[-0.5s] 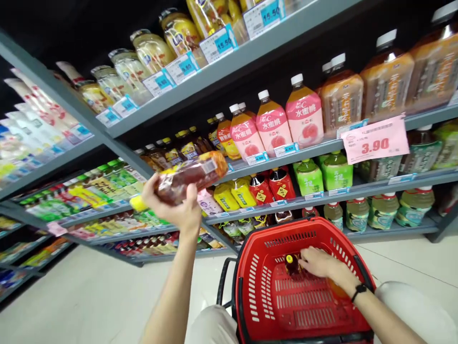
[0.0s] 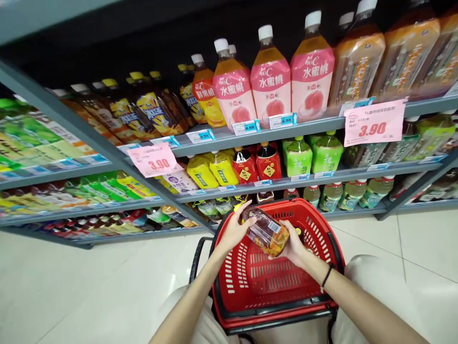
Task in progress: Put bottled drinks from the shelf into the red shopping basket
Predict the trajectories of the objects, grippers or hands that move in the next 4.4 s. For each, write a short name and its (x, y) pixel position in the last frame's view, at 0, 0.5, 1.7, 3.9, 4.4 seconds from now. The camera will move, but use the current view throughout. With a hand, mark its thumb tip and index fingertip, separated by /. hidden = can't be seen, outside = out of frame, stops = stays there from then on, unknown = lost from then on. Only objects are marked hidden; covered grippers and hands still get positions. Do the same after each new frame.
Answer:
iced tea bottle with yellow cap: (266, 231) (258, 230) (259, 241) (272, 245) (270, 246)
left hand: (256, 216)/(252, 200) (249, 225)/(229, 198) (248, 251)/(223, 203) (260, 277)/(253, 223) (260, 273)/(253, 223)
right hand: (278, 221)/(265, 228) (268, 226)/(265, 223) (271, 239)/(264, 240) (272, 231)/(261, 242) (274, 232)/(267, 243)

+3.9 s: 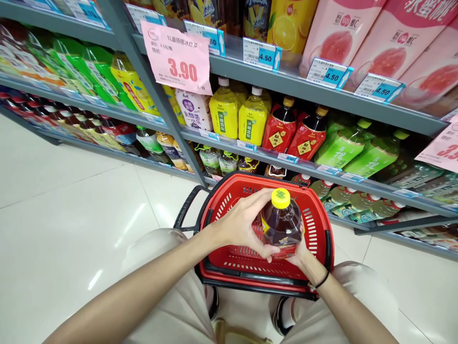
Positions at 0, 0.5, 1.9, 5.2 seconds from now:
iced tea bottle with yellow cap: (282, 225) (279, 224) hidden (243, 216)
right hand: (287, 211)/(269, 217) (288, 213)/(274, 220) (284, 243)/(284, 242) unknown

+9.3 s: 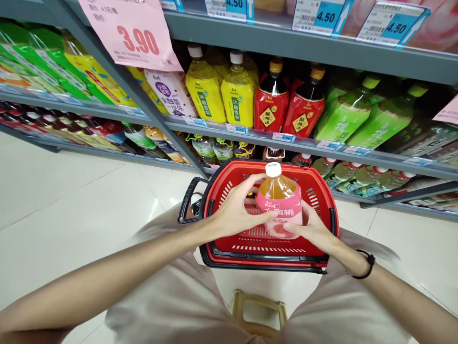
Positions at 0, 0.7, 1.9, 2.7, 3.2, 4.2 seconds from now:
pink peach drink bottle: (280, 203) (278, 201) (282, 205) (283, 203) (295, 213) (306, 232)
left hand: (278, 216)/(273, 178) (273, 209)/(271, 174) (277, 219)/(277, 184) (276, 216)/(276, 179) (276, 218)/(288, 175) (285, 261)/(302, 216)
right hand: (282, 224)/(283, 200) (282, 219)/(282, 203) (283, 229)/(288, 194) (284, 228)/(290, 195) (318, 216)/(291, 204) (322, 214)/(287, 215)

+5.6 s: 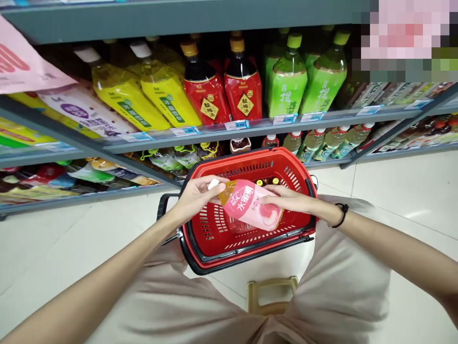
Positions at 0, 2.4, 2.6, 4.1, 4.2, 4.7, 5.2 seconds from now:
pink peach drink bottle: (249, 204) (254, 216) (254, 216) (254, 216) (254, 216) hidden hidden
pink peach drink bottle: outside outside outside outside (358, 12) (273, 176) (264, 188)
left hand: (229, 188)/(229, 184) (171, 185)/(169, 196) (172, 184)/(170, 198) unknown

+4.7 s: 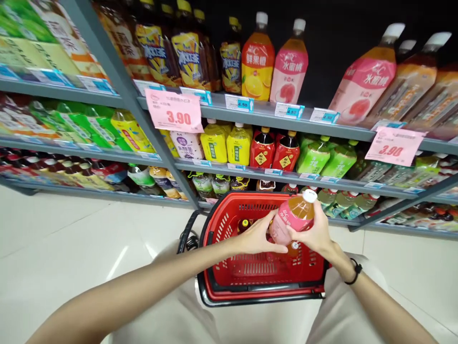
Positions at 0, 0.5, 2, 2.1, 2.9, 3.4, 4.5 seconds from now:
pink peach drink bottle: (292, 219) (284, 224) (294, 236) (294, 235) (293, 228) (284, 226) (283, 225)
left hand: (286, 253)/(285, 212) (282, 253)/(282, 227) (278, 262)/(285, 231) (277, 261)/(284, 232) (275, 246)/(282, 223) (273, 242)/(272, 224) (274, 245)/(272, 225)
right hand: (287, 225)/(300, 200) (279, 238)/(294, 199) unknown

